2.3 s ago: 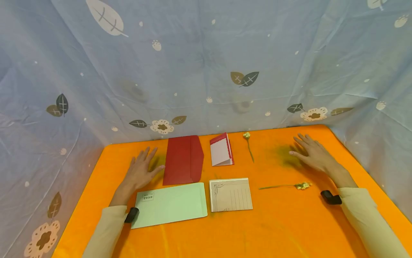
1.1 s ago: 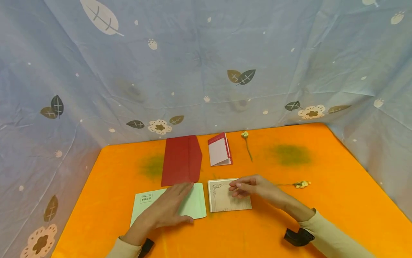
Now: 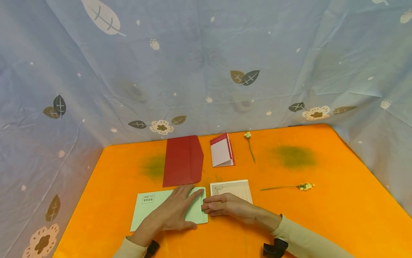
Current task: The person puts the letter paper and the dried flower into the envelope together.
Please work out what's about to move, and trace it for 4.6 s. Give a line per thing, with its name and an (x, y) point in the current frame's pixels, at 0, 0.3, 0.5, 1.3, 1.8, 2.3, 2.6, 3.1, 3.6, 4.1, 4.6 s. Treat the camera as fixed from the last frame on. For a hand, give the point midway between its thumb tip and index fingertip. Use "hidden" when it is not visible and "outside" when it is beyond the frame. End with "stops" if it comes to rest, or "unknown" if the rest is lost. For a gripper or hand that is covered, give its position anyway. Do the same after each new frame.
folded beige letter paper: (231, 196) (231, 196) (231, 196) (231, 196) (232, 197) (232, 196) (232, 192) (225, 198) (226, 201) (216, 201) (214, 202)
right hand: (207, 206) (205, 206) (207, 206) (247, 194) (251, 197) (250, 190) (251, 188) (245, 197) (243, 201) (233, 197) (222, 200)

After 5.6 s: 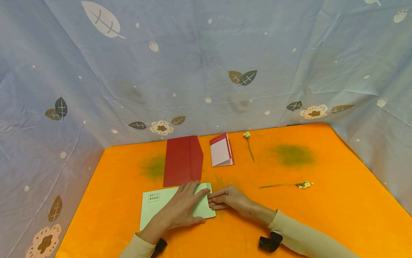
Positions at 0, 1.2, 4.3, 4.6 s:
long-stemmed yellow dried flower: (294, 185) (294, 185) hidden (240, 187)
right hand: (211, 200) (256, 183) unknown

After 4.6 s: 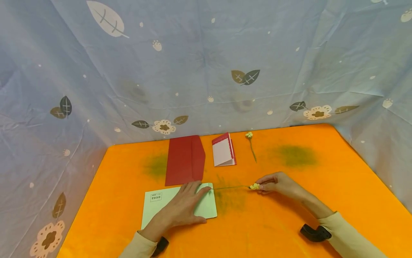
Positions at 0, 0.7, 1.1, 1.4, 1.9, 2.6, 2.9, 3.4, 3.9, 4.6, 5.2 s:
long-stemmed yellow dried flower: (242, 187) (236, 192) (229, 194) (223, 194) (217, 195) (212, 200) (211, 198) (211, 198) hidden hidden hidden
right hand: (260, 186) (253, 189) (244, 191) (236, 192) (225, 195) (210, 198) (215, 195) (216, 192) (211, 190) (214, 178) (201, 164)

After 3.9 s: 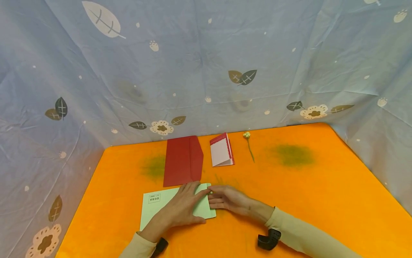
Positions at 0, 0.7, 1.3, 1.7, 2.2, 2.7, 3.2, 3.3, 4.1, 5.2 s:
left hand: (210, 207) (208, 196) (194, 162) (190, 156) (193, 157) stops
right hand: (210, 190) (213, 178) (199, 164) (196, 158) (192, 159) (193, 159) (192, 160) (192, 160) (207, 149) (230, 152)

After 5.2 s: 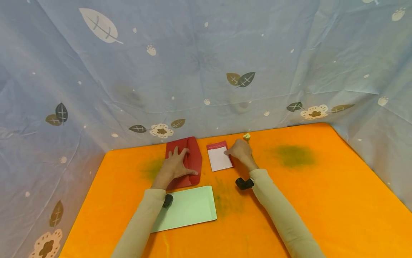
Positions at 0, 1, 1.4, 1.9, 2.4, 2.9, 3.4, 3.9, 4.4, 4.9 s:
folded red and white letter paper: (220, 156) (217, 152) (210, 151) (199, 156) (193, 157) (192, 156) (189, 157) hidden hidden hidden
right hand: (230, 154) (226, 146) (220, 145) (208, 151) (203, 154) (200, 152) (192, 153) (190, 151) (210, 145) (251, 149)

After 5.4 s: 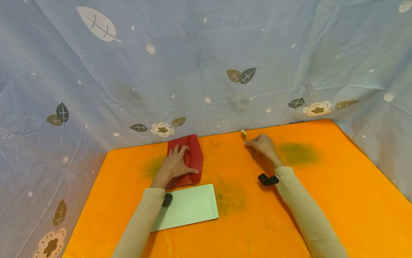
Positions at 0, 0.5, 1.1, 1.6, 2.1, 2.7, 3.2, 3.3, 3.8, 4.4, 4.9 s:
short-stemmed pale dried flower: (246, 140) (220, 139) (205, 146) (196, 149) (194, 147) (202, 145) (193, 149) (192, 148) (190, 149) (190, 147) (189, 145)
right hand: (246, 145) (216, 144) (199, 149) (189, 156) (189, 155) (194, 148) (188, 159) (188, 159) (187, 158) (192, 150) (194, 144)

